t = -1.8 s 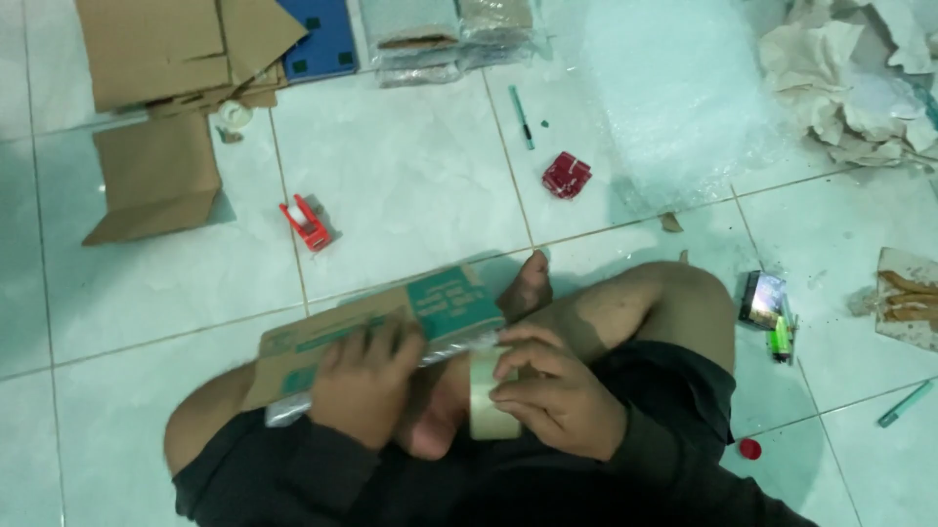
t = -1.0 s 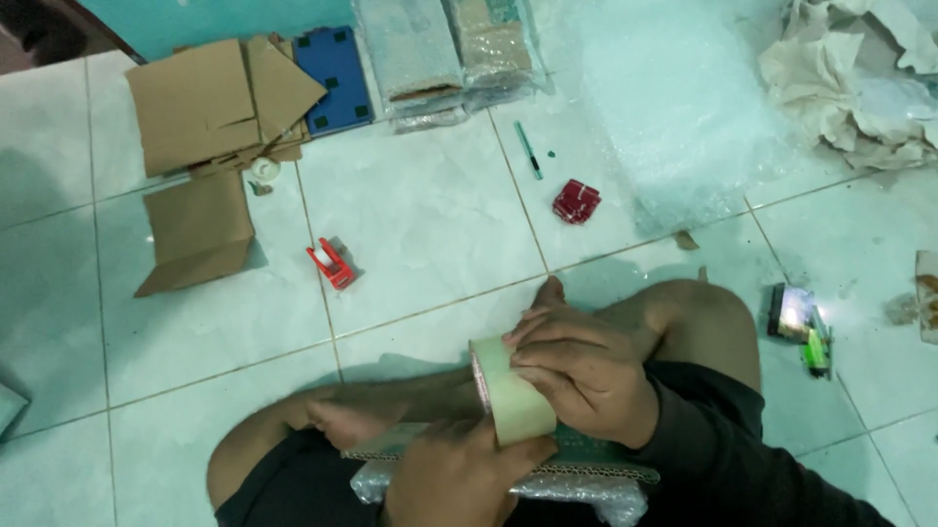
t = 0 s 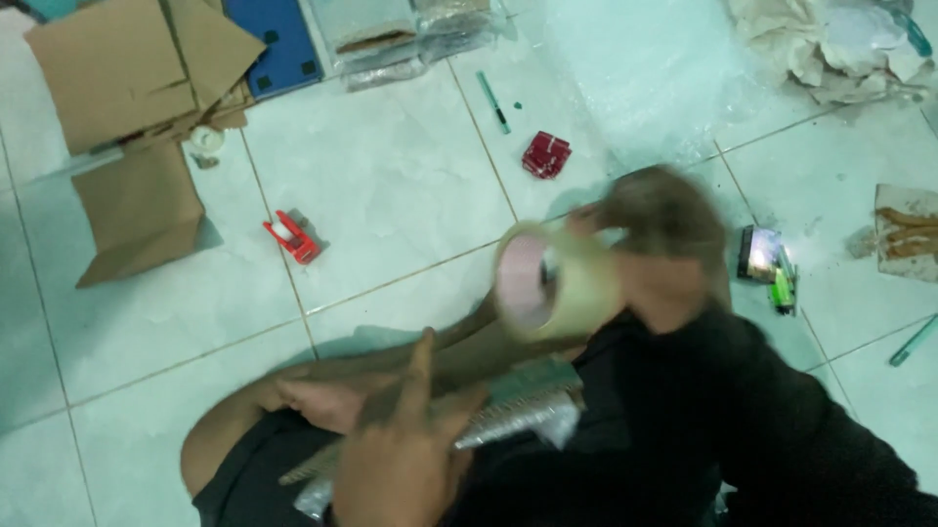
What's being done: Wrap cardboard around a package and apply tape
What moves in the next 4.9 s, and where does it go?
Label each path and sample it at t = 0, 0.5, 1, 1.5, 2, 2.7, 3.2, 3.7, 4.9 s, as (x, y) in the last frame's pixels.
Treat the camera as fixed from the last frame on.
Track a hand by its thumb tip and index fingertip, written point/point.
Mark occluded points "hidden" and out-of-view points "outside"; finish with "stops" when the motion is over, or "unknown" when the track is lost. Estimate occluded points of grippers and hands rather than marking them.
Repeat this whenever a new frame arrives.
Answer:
cardboard-wrapped package with green print: (447, 427) (408, 399) (411, 432) (405, 426) (406, 416) (408, 420) (415, 419) (405, 415) (402, 420)
roll of clear packing tape: (554, 283) (545, 447) (520, 485) stops
left hand: (452, 462)/(483, 392) (434, 401)/(439, 364) (453, 433)/(468, 413) (460, 432)/(482, 412) (460, 431)/(478, 412) (458, 430)/(475, 410) (472, 435)/(487, 411) (459, 426)/(468, 410) (452, 423)/(461, 409)
right hand: (637, 203)/(622, 216) (560, 418)/(540, 399) (526, 425)/(514, 418) (512, 403)/(516, 416) (504, 412)/(506, 414) (497, 398)/(487, 342) (489, 413)/(488, 355) (500, 418)/(482, 346) (478, 415)/(466, 345)

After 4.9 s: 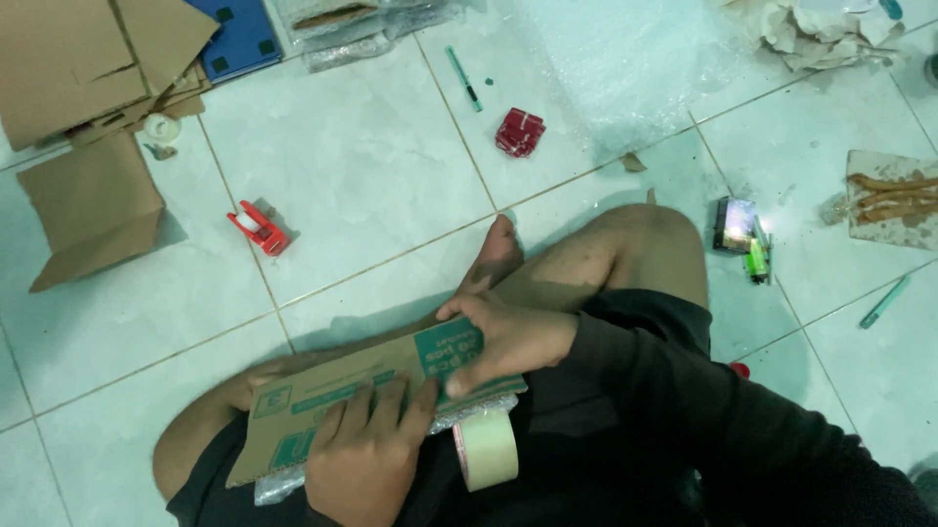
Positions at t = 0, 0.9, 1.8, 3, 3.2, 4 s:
cardboard-wrapped package with green print: (374, 398) (378, 391) (339, 380) (321, 360) (322, 360) (341, 339)
roll of clear packing tape: (485, 448) (485, 448) (445, 375) (420, 354) (421, 354) (415, 348)
left hand: (425, 398)/(433, 383) (432, 397)/(418, 389) (348, 393)/(347, 366) (362, 360)/(329, 359) stops
right hand: (450, 388)/(439, 320) (444, 371)/(442, 334) (441, 433)/(447, 327) (418, 399)/(419, 313) (420, 399)/(420, 315) (409, 410)/(416, 318)

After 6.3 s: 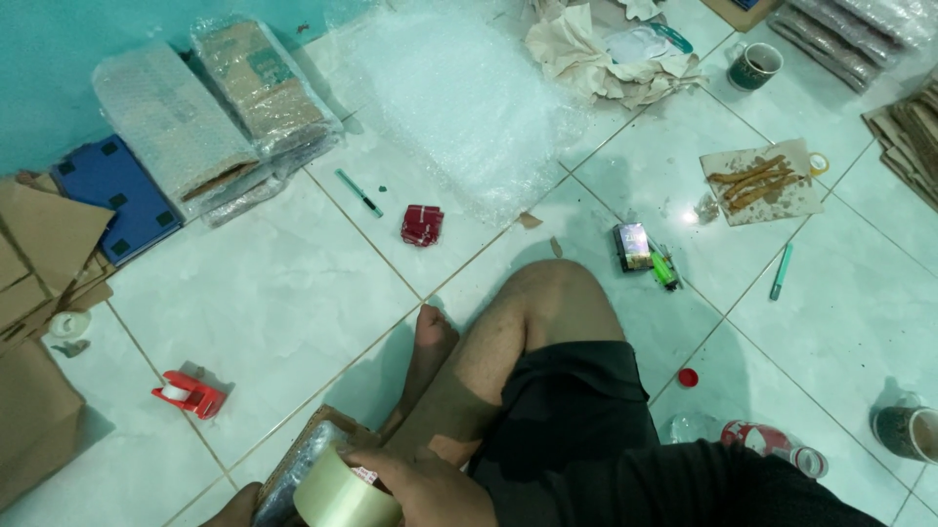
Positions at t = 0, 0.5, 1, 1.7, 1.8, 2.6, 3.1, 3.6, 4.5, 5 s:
cardboard-wrapped package with green print: hidden hidden (296, 479) (286, 492) (289, 489) (265, 520) outside outside outside outside
roll of clear packing tape: (346, 493) (345, 491) (351, 499) (349, 497) (349, 497) (391, 511) (386, 523) (402, 523) (396, 524) hidden
right hand: outside/(340, 436) outside/(344, 439) outside/(351, 453) outside/(353, 445) outside/(351, 448) outside/(386, 466) outside/(378, 482) outside/(385, 477) outside/(391, 513) outside/(355, 515)

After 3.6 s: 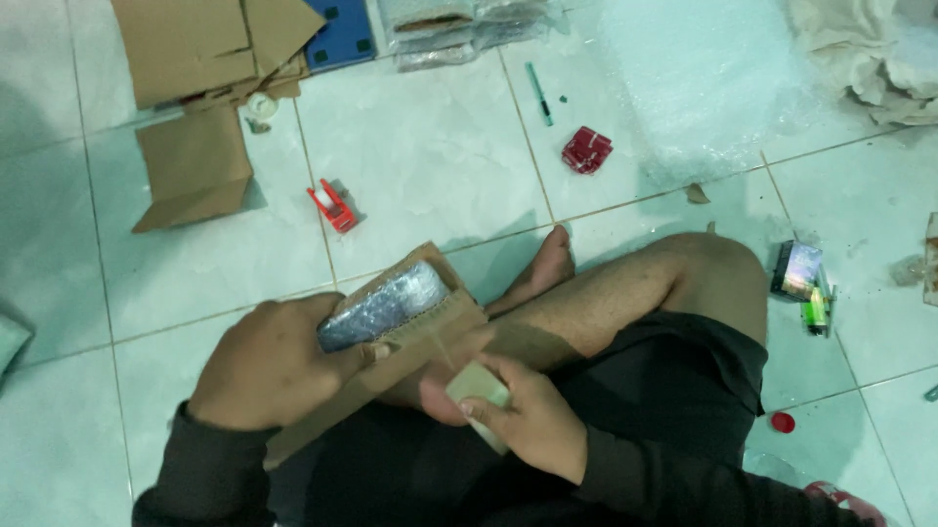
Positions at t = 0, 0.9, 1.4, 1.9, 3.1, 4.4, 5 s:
cardboard-wrapped package with green print: (366, 348) (370, 370) (398, 393) (470, 346) (456, 260) (418, 228) (430, 232)
roll of clear packing tape: (481, 398) (481, 396) hidden hidden (516, 242) (474, 204) (491, 214)
left hand: (372, 352)/(357, 336) (385, 366)/(372, 352) (398, 367)/(387, 364) (459, 283)/(482, 324) (487, 214)/(463, 220) (442, 186)/(434, 196) (479, 184)/(461, 202)
right hand: (465, 404)/(476, 356) (466, 404)/(479, 385) (484, 404)/(467, 367) (551, 369)/(532, 318) (489, 213)/(506, 207) (483, 206)/(487, 188) (492, 205)/(489, 201)

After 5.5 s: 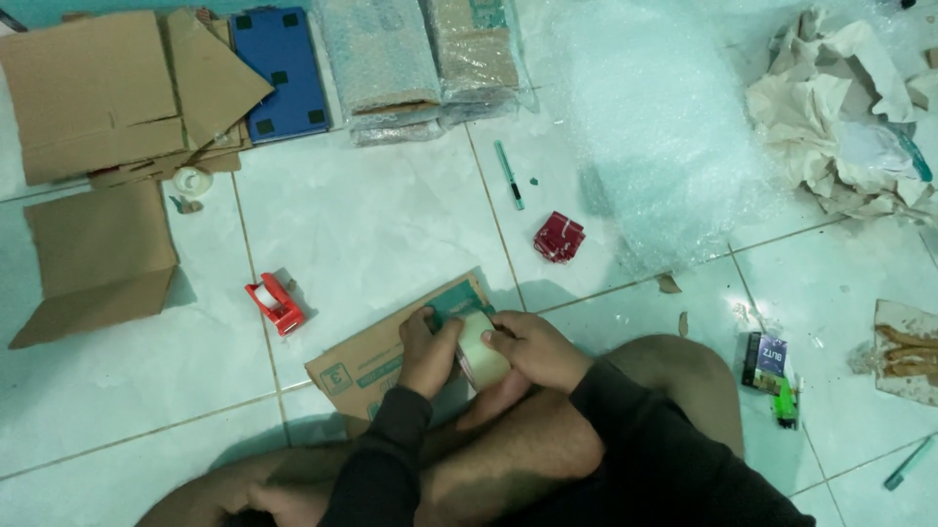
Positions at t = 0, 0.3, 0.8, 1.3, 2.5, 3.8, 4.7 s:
roll of clear packing tape: (478, 348) (476, 352) (480, 365) (476, 368) stops
teal pen-shaped cutter: (509, 174) (509, 174) (509, 174) (503, 167) (477, 289) (481, 295) (512, 217)
left hand: (457, 316)/(426, 313) (447, 308)/(439, 316) (464, 319)/(459, 325) (468, 334)/(471, 339) (465, 328)/(469, 336) (475, 325)/(473, 335) (477, 329)/(473, 338)
right hand: (484, 331)/(475, 331) (476, 344)/(478, 332) (482, 352)/(481, 350) (508, 181)/(522, 169) (504, 281)/(508, 281) (502, 281)/(523, 287) (544, 231)/(528, 217)

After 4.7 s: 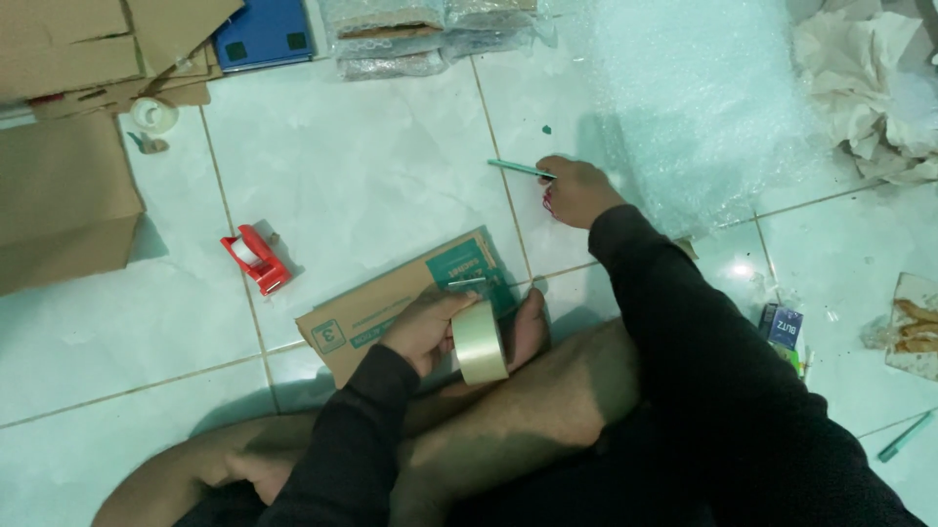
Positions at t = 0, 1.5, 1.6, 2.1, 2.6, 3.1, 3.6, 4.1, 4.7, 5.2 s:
cardboard-wrapped package with green print: (402, 302) (395, 304) (395, 303) (407, 303) (407, 303) (407, 303) (419, 304) (424, 312) (418, 328) (417, 331)
roll of clear packing tape: (478, 343) (475, 355) (475, 355) (398, 359) (397, 386) (422, 295) (486, 180) (485, 198) stops
left hand: (480, 294)/(475, 303) (478, 299)/(474, 312) (475, 298)/(474, 309) (363, 327)/(380, 316) (371, 388)/(375, 364) (420, 313)/(404, 273) (396, 304)/(341, 261) (384, 332)/(344, 306) (374, 367)/(341, 345) (372, 367)/(341, 345)
right hand: (556, 186)/(539, 170) (489, 301)/(471, 289) (483, 300)/(470, 292) (465, 284)/(455, 222) (404, 416)/(392, 319) (427, 314)/(410, 258) (475, 217)/(457, 187) (463, 282)/(497, 247) (460, 311)/(485, 275) (460, 298)/(489, 273)

